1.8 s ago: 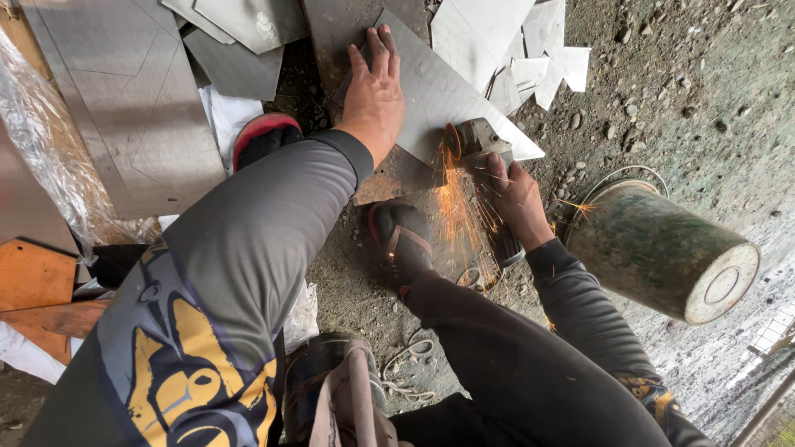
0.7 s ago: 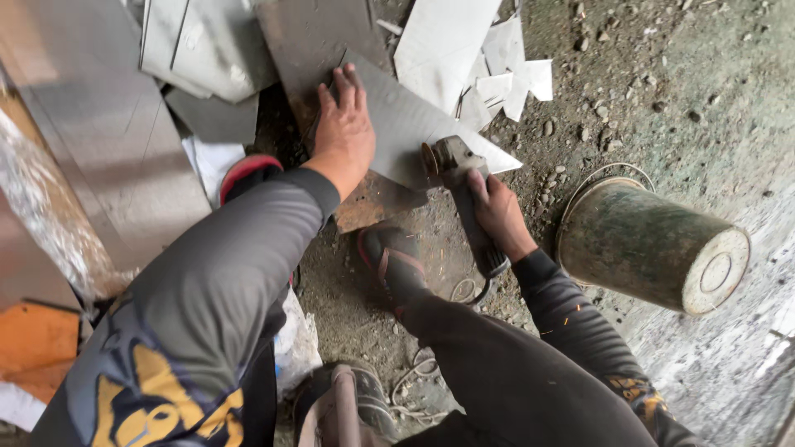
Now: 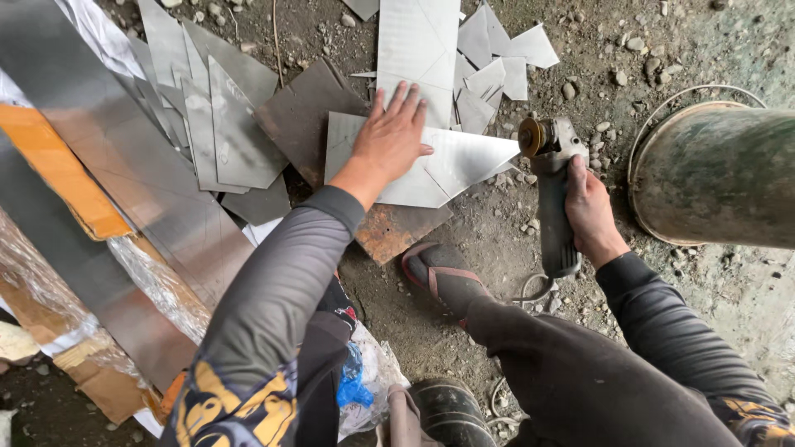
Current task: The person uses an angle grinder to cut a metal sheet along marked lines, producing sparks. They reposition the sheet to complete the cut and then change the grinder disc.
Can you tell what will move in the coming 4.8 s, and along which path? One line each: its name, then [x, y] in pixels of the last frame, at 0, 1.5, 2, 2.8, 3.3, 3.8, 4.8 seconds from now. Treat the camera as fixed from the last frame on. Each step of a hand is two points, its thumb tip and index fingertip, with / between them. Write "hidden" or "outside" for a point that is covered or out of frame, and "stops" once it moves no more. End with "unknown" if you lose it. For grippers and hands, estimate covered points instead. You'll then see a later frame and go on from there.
angle grinder: [554, 189] [544, 170] [522, 178] [512, 181] [501, 189] [476, 186] [461, 173]
marked silver metal sheet: [416, 161] [365, 120] [378, 120] [383, 99] [385, 88] [372, 101] [376, 106]
left hand: [433, 151]/[422, 96] [335, 194]/[338, 191] [344, 189]/[352, 183] [357, 189]/[369, 206] [359, 196]/[353, 165] [391, 191]/[357, 162] [398, 186]/[368, 157]
right hand: [579, 158]/[556, 174] [580, 144]/[546, 149] [545, 152]/[521, 165] [525, 152]/[518, 172] [508, 159]/[514, 177] [473, 162]/[483, 164] [453, 149]/[466, 155]

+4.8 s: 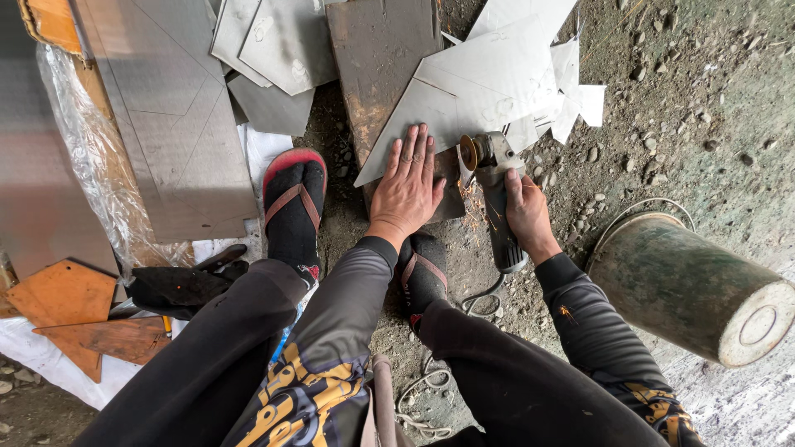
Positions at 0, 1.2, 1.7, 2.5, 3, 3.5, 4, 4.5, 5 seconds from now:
angle grinder: [497, 196] [504, 192] [506, 187] [507, 177] [506, 171] [508, 167] [509, 163] [508, 155] [509, 150]
marked silver metal sheet: [470, 94] [471, 92] [474, 92] [476, 89] [477, 87] [480, 83] [482, 83] [482, 78] [486, 73]
right hand: [512, 173]/[503, 182] [518, 164]/[507, 182] [516, 160]/[501, 169] [519, 151]/[508, 174] [516, 145]/[502, 163] [518, 139]/[505, 155] [521, 134]/[505, 151] [522, 125]/[503, 146] [523, 121]/[506, 143]

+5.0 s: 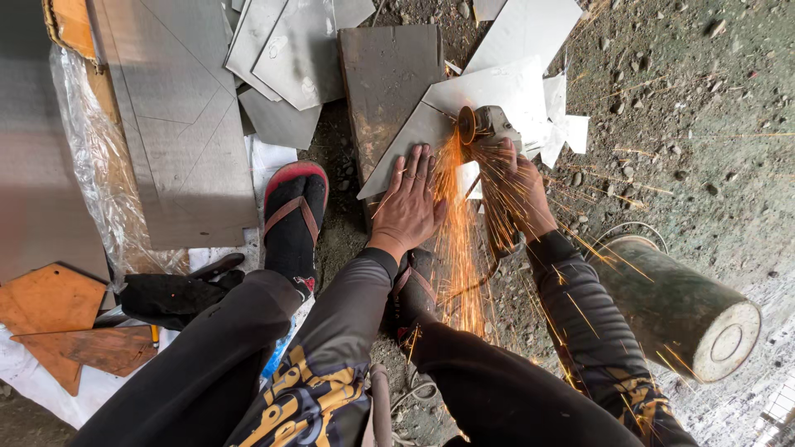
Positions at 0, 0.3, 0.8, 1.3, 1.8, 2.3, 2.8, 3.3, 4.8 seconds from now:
angle grinder: [494, 171] [496, 181] [496, 201] [496, 216] [497, 209] [496, 208] [497, 206] [495, 205] [492, 194]
marked silver metal sheet: [475, 99] [473, 105] [473, 112] stops
right hand: [508, 145]/[491, 165] [507, 149]/[482, 161] [508, 176]/[495, 198] [508, 190]/[499, 207] [510, 186]/[497, 208] [506, 181]/[497, 211] [502, 194]/[499, 199] [509, 176]/[494, 202] [507, 166]/[495, 187]

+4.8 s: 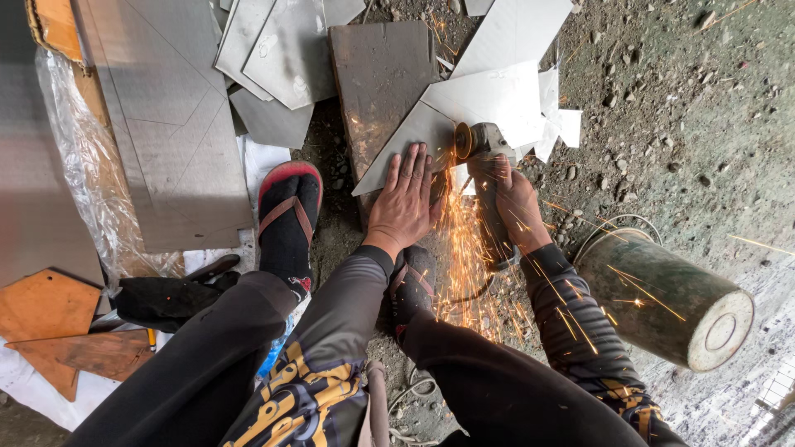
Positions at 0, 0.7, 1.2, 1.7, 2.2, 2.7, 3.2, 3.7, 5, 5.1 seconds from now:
angle grinder: [488, 189] [488, 184] [489, 181] [487, 182] [486, 179] [478, 183] [514, 192] [517, 203] [559, 169] [562, 171]
marked silver metal sheet: [472, 109] [477, 103] [481, 99] [485, 99] [488, 95] [511, 68] stops
small pointed metal piece: hidden hidden hidden hidden hidden [401, 138] [416, 116] [423, 113] outside outside
left hand: [441, 199]/[426, 155] [440, 197]/[426, 153] [439, 197]/[426, 152] [441, 197]/[424, 151] [438, 197]/[424, 151] [432, 192]/[419, 149] [389, 195]/[373, 190] [350, 145]/[345, 150] outside outside
right hand: [502, 160]/[491, 181] [501, 155]/[495, 175] [502, 149]/[492, 174] [497, 148]/[490, 177] [497, 148]/[490, 176] [496, 150]/[477, 172] [550, 167]/[507, 178] [556, 177]/[514, 186] [598, 173]/[549, 163] [601, 172]/[551, 164]

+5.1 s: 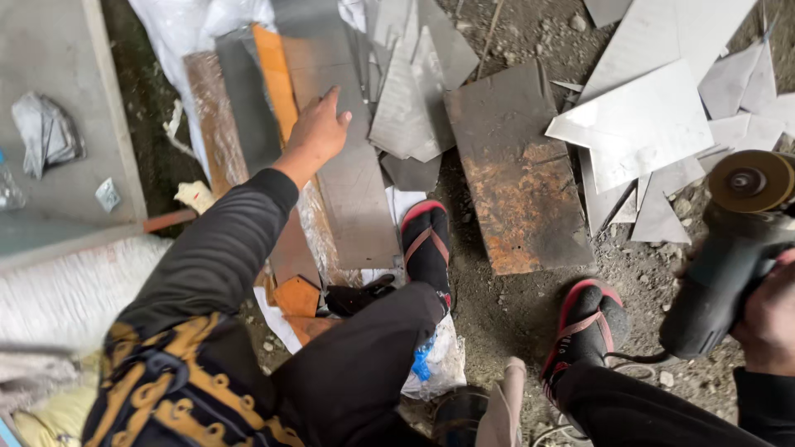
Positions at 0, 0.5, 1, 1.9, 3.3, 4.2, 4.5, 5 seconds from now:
angle grinder: [730, 251] hidden hidden hidden outside outside outside outside
black cloth glove: [355, 299] [355, 299] [355, 299] [355, 299] outside outside outside [286, 436]
left hand: [351, 112]/[337, 80] [344, 306]/[355, 260] outside [416, 314]/[393, 276] outside outside [397, 345]/[417, 276] unknown
right hand: [794, 258]/[717, 239] outside/[744, 305] outside/[737, 400] outside unknown

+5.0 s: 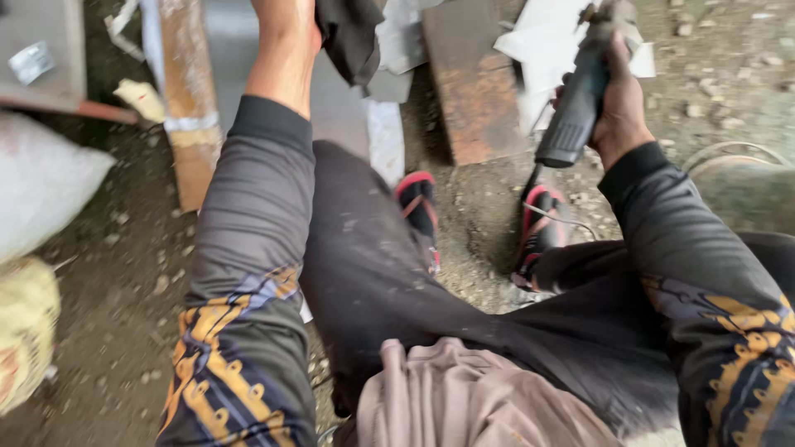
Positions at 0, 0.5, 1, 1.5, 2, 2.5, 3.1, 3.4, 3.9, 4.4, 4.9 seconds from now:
angle grinder: [586, 81] [534, 71] [487, 72] [479, 118] [489, 132] [500, 132] [495, 133] [493, 135] [532, 118] stops
black cloth glove: [292, 129] [220, 183] [268, 174] [330, 211] [330, 211] [330, 211] hidden hidden hidden hidden hidden
blue plastic bag of grinder discs: [321, 250] [321, 250] [321, 250] [341, 193] [355, 112] [368, 104] [458, 66] [426, 80] [451, 83] [475, 118] [479, 127]
right hand: [614, 42]/[580, 57] [603, 75]/[572, 93] [531, 59]/[498, 84] [512, 106]/[467, 125] [514, 126]/[488, 142] [509, 126]/[483, 150] [472, 152]/[501, 153] [469, 155]/[504, 150] [495, 160]/[502, 168] [466, 132]/[482, 107] [450, 143]/[488, 106]

